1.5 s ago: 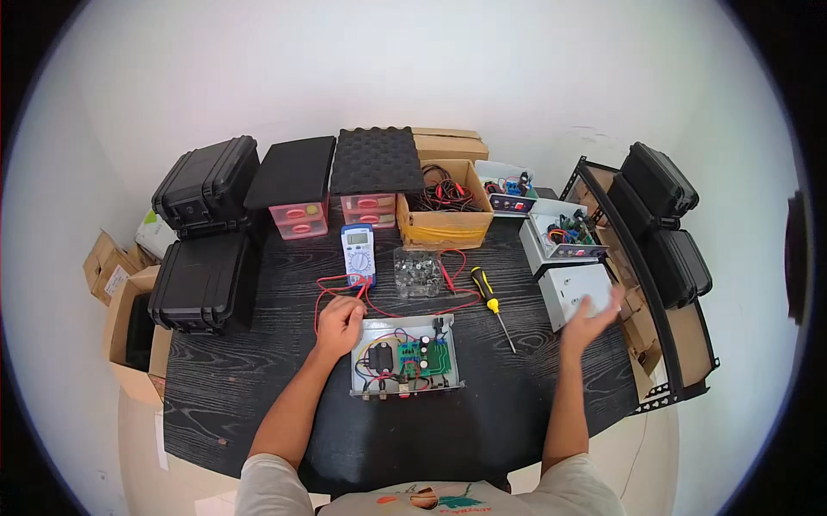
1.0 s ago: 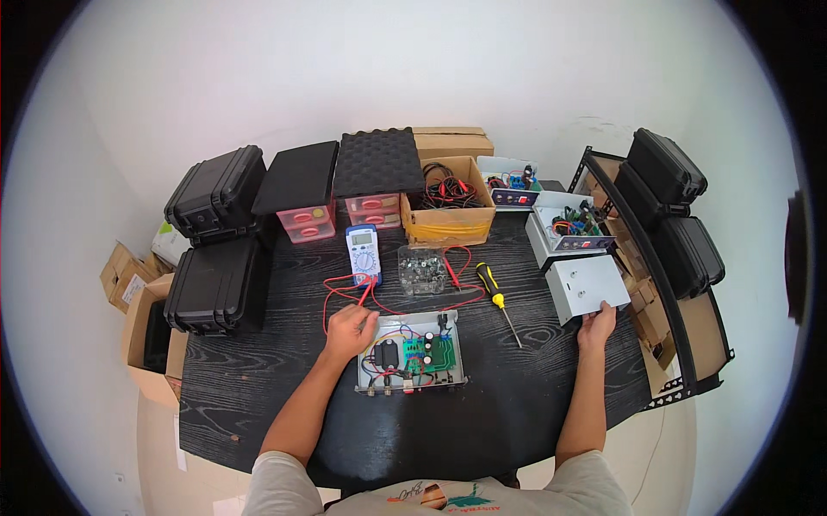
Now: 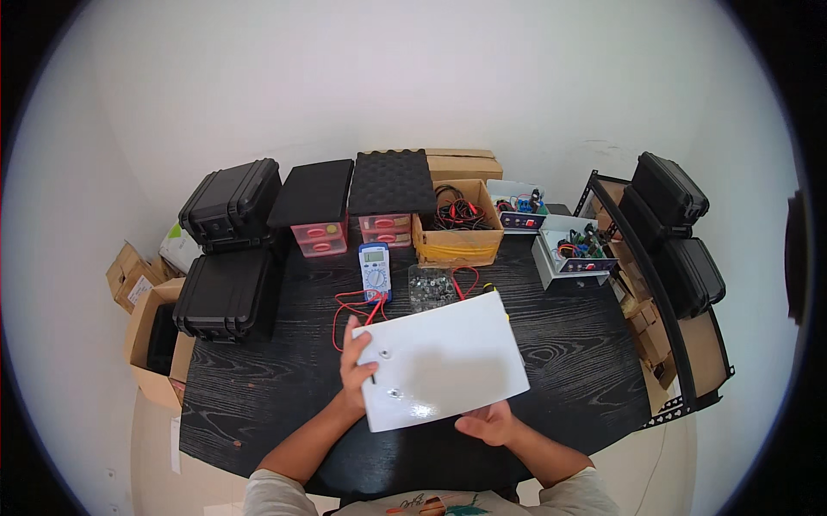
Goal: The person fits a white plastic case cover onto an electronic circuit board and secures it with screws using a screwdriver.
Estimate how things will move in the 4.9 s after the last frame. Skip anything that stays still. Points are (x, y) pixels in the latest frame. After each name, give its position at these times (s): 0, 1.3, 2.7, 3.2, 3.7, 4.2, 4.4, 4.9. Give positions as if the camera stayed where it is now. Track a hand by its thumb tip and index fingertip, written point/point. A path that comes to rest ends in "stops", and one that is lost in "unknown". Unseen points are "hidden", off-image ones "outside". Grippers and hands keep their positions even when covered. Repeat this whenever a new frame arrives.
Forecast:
white case cover: (442, 361) (419, 348) (419, 360) (418, 362) (418, 366) (416, 365) (428, 365) (443, 350)
metal chassis with circuit board: (410, 370) (410, 370) (410, 370) (410, 370) (410, 370) (410, 370) (413, 375) (419, 386)
left hand: (402, 370)/(374, 360) (372, 358)/(372, 334) (372, 409)/(366, 325) (368, 412)/(365, 324) (368, 414)/(367, 328) (379, 408)/(374, 328) (413, 407)/(421, 327) (427, 397)/(428, 309)
right hand: (452, 417)/(455, 377) (470, 359)/(467, 320) (476, 377)/(467, 323) (479, 367)/(465, 325) (478, 367)/(468, 322) (476, 366)/(467, 322) (476, 366)/(467, 322) (506, 363)/(504, 312)

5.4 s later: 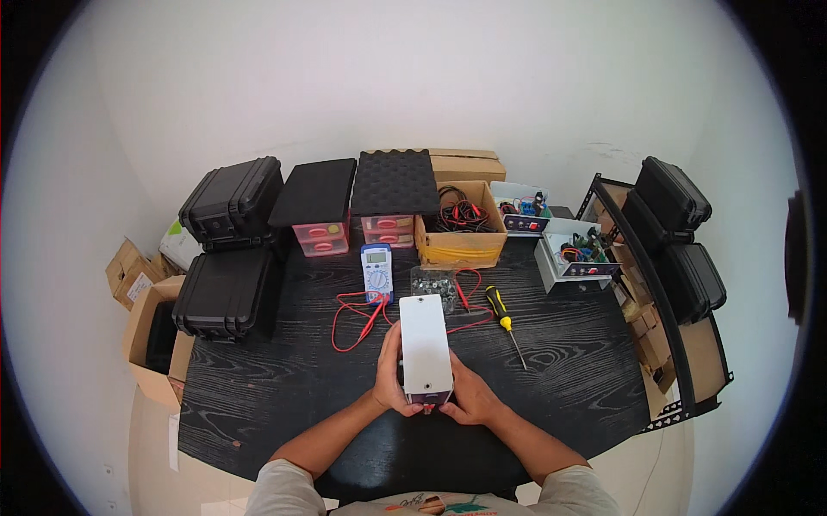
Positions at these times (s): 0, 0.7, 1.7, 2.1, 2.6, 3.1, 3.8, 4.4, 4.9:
small black screw: hidden hidden hidden hidden (437, 276) (433, 362) (445, 363) hidden hidden
left hand: (423, 405)/(408, 321) (422, 399)/(403, 317) (430, 400)/(404, 317) (425, 401)/(404, 316) (431, 399)/(406, 317) (425, 398)/(403, 314) (428, 388)/(455, 340) stops
right hand: (437, 406)/(440, 353) (453, 323)/(451, 311) (432, 284)/(434, 281) (434, 286)/(435, 282) (442, 280)/(439, 275) (439, 363)/(438, 360) (454, 366)/(448, 358) (438, 386)/(433, 379) (437, 386)/(431, 380)

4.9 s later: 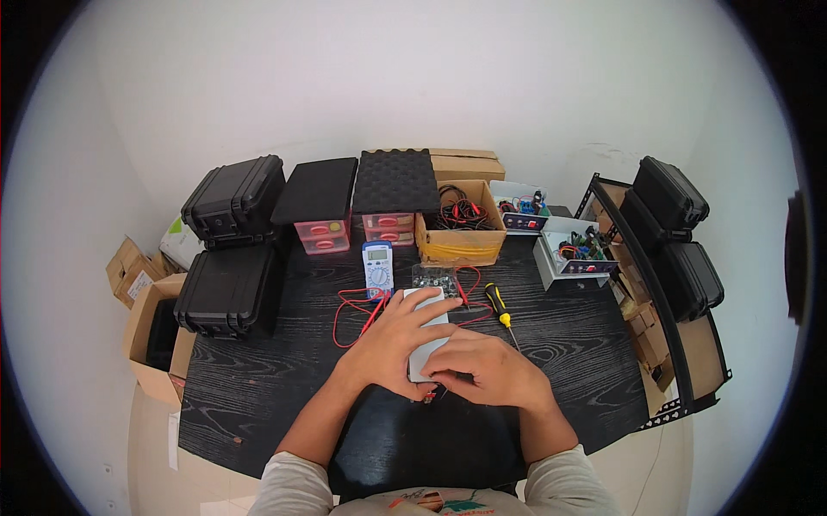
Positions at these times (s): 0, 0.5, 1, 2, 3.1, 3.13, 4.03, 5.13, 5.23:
right hand: (438, 379)/(432, 373) (435, 383)/(437, 371) (432, 383)/(435, 368) (432, 386)/(440, 372) (426, 360)/(442, 358) (436, 339)/(451, 339) (424, 284)/(426, 285) stops

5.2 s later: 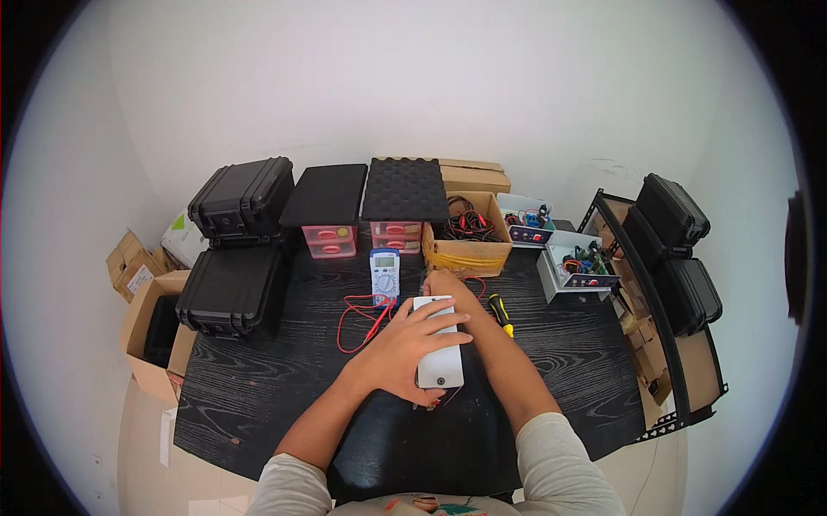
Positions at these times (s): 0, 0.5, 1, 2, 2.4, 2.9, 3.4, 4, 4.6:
yellow and black screwdriver: (508, 328) (508, 328) (508, 328) (508, 328) (508, 328) (506, 327) (497, 252) (458, 245) (441, 246)
small black screw: hidden (432, 282) (431, 299) hidden hidden (434, 298) stops
right hand: (426, 291)/(429, 294) (439, 285)/(436, 281) (439, 297)/(433, 293) (437, 296)/(435, 288) (437, 298)/(437, 291) (502, 321)/(519, 308) (500, 248)/(493, 230) (465, 238)/(457, 211) (442, 245)/(440, 221)

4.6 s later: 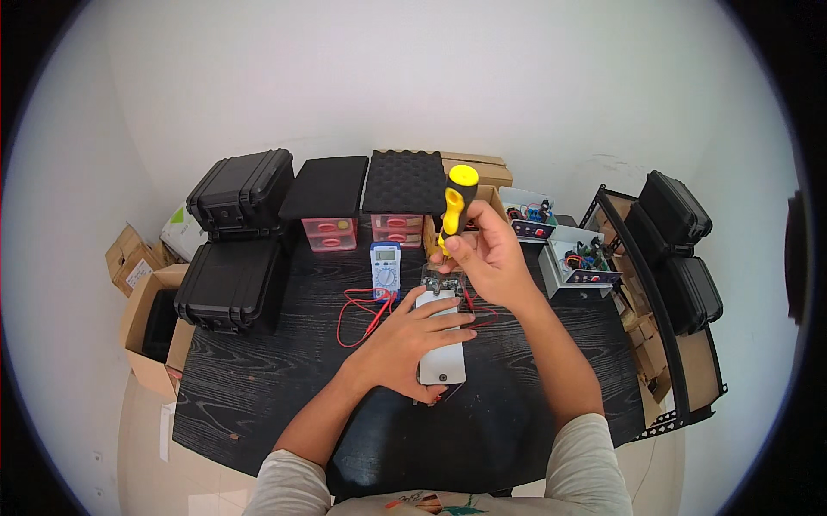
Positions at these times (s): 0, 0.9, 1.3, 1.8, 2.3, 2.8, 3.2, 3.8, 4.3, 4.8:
yellow and black screwdriver: (446, 240) (440, 234) (446, 235) (445, 234) (448, 234) (445, 232) (432, 239) (439, 238) (462, 232) (485, 325)
right hand: (446, 239)/(443, 214) (432, 232)/(436, 215) (426, 239)/(438, 215) (433, 229)/(443, 209) (438, 229)/(442, 215) (432, 238)/(437, 215) (424, 248)/(427, 222) (427, 237)/(430, 226) (457, 226)/(450, 214) (489, 328)/(467, 306)

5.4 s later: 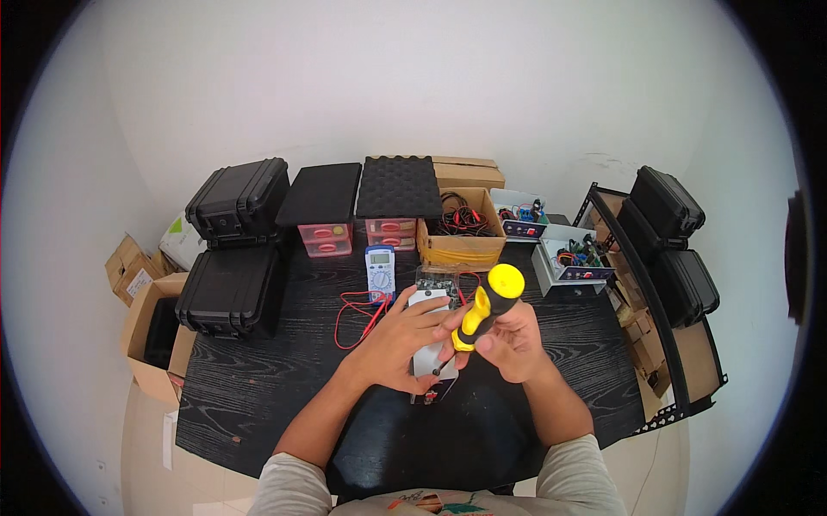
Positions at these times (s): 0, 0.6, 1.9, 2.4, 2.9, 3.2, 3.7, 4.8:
white case cover: (429, 350) (428, 350) (430, 358) (430, 356) (429, 358) (435, 346) (435, 345) (468, 346)
metal chassis with circuit board: (437, 391) (437, 391) (437, 391) (438, 391) (437, 390) (438, 391) (437, 391) (456, 396)
yellow and black screwdriver: (465, 338) (465, 328) (446, 324) (455, 323) (450, 325) (495, 282) (505, 308) (507, 305)
left hand: (433, 380)/(461, 330) (431, 385)/(455, 342) (436, 385)/(456, 339) (434, 382)/(458, 337) (434, 383)/(460, 330) (432, 383)/(466, 330) (431, 383)/(466, 331) (445, 394)/(448, 313)
right hand: (467, 357)/(454, 323) (445, 346)/(446, 282) (431, 342)/(443, 302) (426, 343)/(442, 285) (414, 342)/(435, 285) (476, 272)/(487, 255) (493, 304)/(512, 310) (486, 300)/(484, 291)

